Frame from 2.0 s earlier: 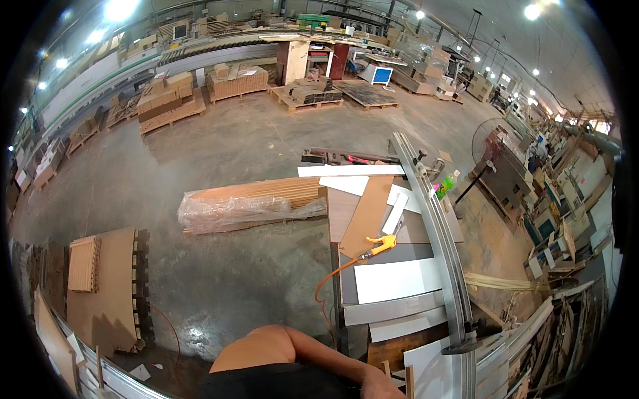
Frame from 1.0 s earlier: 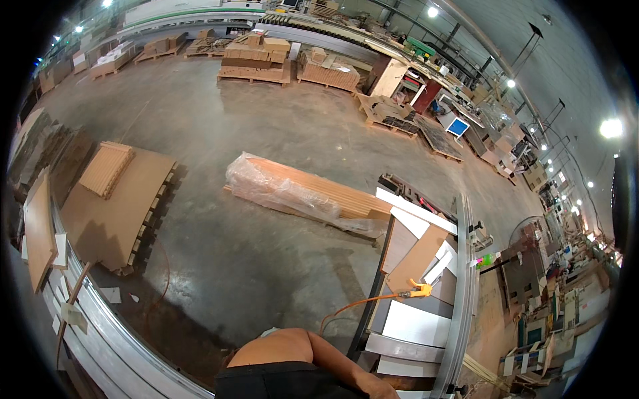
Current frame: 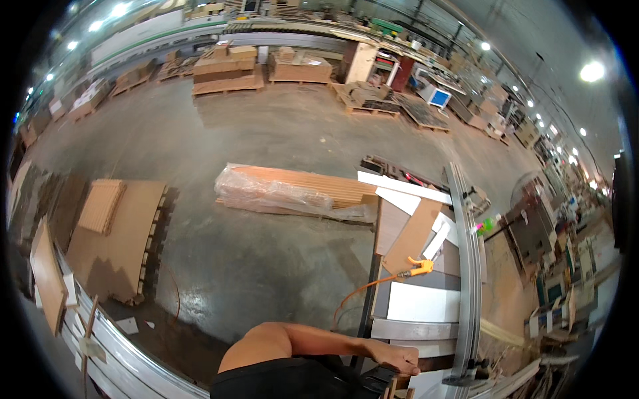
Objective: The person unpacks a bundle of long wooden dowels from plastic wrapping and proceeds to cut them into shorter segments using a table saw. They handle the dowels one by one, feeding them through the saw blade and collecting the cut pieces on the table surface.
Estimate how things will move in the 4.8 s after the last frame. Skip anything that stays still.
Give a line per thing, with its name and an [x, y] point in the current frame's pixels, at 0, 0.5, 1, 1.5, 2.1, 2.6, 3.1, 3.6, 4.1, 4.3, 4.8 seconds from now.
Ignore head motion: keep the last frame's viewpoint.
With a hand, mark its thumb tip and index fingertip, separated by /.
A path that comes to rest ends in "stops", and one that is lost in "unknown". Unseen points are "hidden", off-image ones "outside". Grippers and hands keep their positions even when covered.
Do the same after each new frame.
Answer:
long wooden dowel: [410, 393] outside outside outside outside outside outside outside outside outside hidden
sliding saw table with metal fence: [470, 284] [470, 284] [470, 284] [470, 284] [470, 284] [470, 284] [470, 284] [443, 379] outside outside outside
left hand: [418, 373]/[393, 369] outside outside outside outside outside outside outside outside outside outside

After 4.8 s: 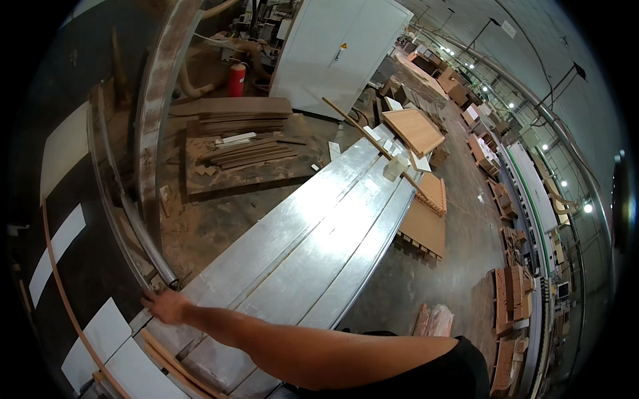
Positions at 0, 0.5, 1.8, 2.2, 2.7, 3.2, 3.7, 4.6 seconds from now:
long wooden dowel: [66, 304] [62, 302] [73, 318] [90, 343] [99, 357] [117, 385] [150, 392] [125, 375]
sliding saw table with metal fence: [100, 389] [97, 389] outside outside outside outside outside outside
left hand: outside outside outside outside outside outside outside [139, 390]/outside
right hand: [154, 314]/[144, 299] [152, 316]/[144, 300] [154, 313]/[147, 298] [154, 309]/[147, 293] [155, 308]/[148, 293] [159, 288]/[146, 277] [81, 293]/[73, 296] [84, 309]/[76, 309]

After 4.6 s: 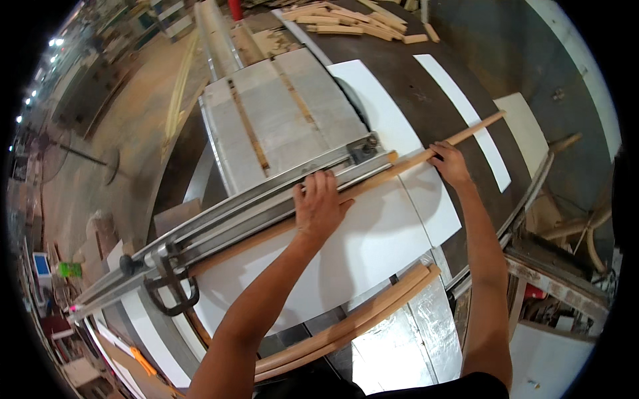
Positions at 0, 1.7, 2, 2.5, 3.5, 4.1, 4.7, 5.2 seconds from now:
long wooden dowel: [364, 186] [363, 182] [364, 183] [362, 183] [362, 182] [449, 140] [463, 162] [468, 177]
short wooden dowel: hidden hidden hidden hidden hidden [292, 218] [286, 220] [280, 223]
sliding saw table with metal fence: [225, 219] [223, 220] [224, 224] [222, 226] [224, 225] [223, 222] [221, 225] [202, 233]
left hand: [351, 203]/[327, 174] [342, 203]/[319, 173] [342, 203]/[317, 174] [342, 203]/[318, 174] [342, 203]/[318, 173] [340, 201]/[317, 170] [339, 200]/[317, 169] [328, 210]/[322, 181]
right hand: [433, 159]/[433, 145] [429, 154]/[432, 140] [430, 155]/[431, 140] [429, 155]/[431, 140] [427, 153]/[430, 139] [437, 157]/[441, 142] [449, 181]/[453, 163] [458, 203]/[458, 180]

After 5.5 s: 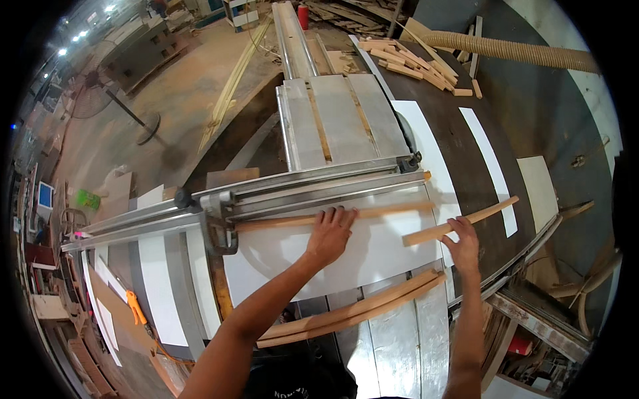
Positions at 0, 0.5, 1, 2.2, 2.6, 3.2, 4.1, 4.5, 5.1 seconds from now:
long wooden dowel: [462, 222] [384, 215] [388, 204] [350, 203] [359, 200] [361, 196] [360, 196] [338, 197] [335, 200]
short wooden dowel: [334, 217] [336, 299] [345, 298] stops
sliding saw table with metal fence: [245, 198] [245, 198] [245, 198] [245, 198] [246, 195] [254, 189] [250, 192] [246, 189] [241, 195]
left hand: [351, 237]/[352, 211] [362, 321]/[365, 292] [326, 282]/[317, 253] [315, 219]/[306, 186] [312, 217]/[302, 186] [310, 214]/[300, 183] [308, 214]/[298, 184] [314, 208]/[304, 184] [314, 209]/[306, 188]
right hand: [441, 240]/[451, 222] [332, 231]/[345, 215] [389, 199]/[393, 203] [352, 205]/[357, 206] [387, 191]/[399, 195] [383, 188]/[398, 192] [381, 187]/[396, 192] [386, 183]/[391, 188] [387, 184]/[395, 189]

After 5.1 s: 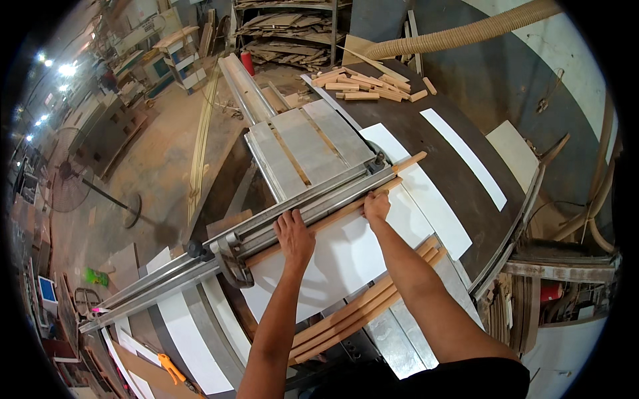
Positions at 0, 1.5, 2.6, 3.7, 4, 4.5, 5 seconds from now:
long wooden dowel: [327, 219] [387, 280] hidden hidden hidden hidden hidden
bunch of short wooden dowels: [370, 306] [370, 306] [390, 303] [408, 353] [425, 374] outside outside
sliding saw table with metal fence: [243, 236] [248, 253] stops
left hand: [311, 232]/[299, 214] [409, 310]/[405, 301] [356, 355]/[355, 323] [385, 376]/[396, 363] [401, 398]/[415, 384] outside outside
right hand: [370, 193]/[378, 195] [430, 245]/[420, 251] [381, 346]/[391, 335] [382, 387]/[373, 381] outside outside outside

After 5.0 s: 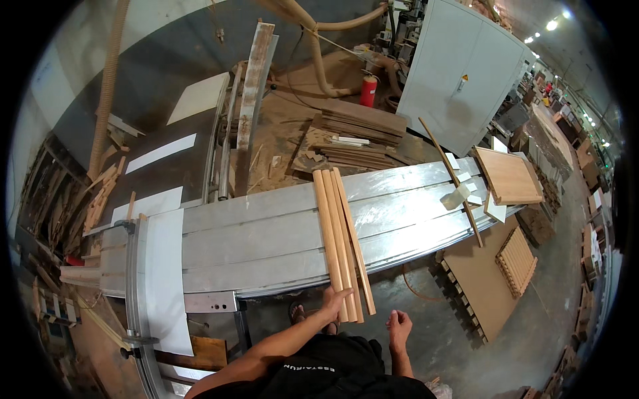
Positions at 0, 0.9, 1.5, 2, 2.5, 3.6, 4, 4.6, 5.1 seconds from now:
bunch of short wooden dowels: [342, 244] [337, 242] [391, 229] [441, 211] [446, 206] [444, 210] hidden hidden hidden
left hand: [352, 288]/[348, 285] [331, 249]/[322, 239] [382, 237]/[377, 221] [429, 223]/[422, 210] [430, 218]/[423, 206] [396, 261]/[394, 256] [341, 317]/[337, 311] [327, 395]/[332, 390] [377, 386]/[382, 380]
right hand: [394, 311]/[393, 313] [385, 316]/[382, 316] [424, 302]/[415, 297] [466, 278]/[456, 275] [472, 271]/[460, 270] [461, 278]/[451, 280] [402, 267]/[405, 259] [289, 316]/[298, 315] [282, 361]/[284, 354]

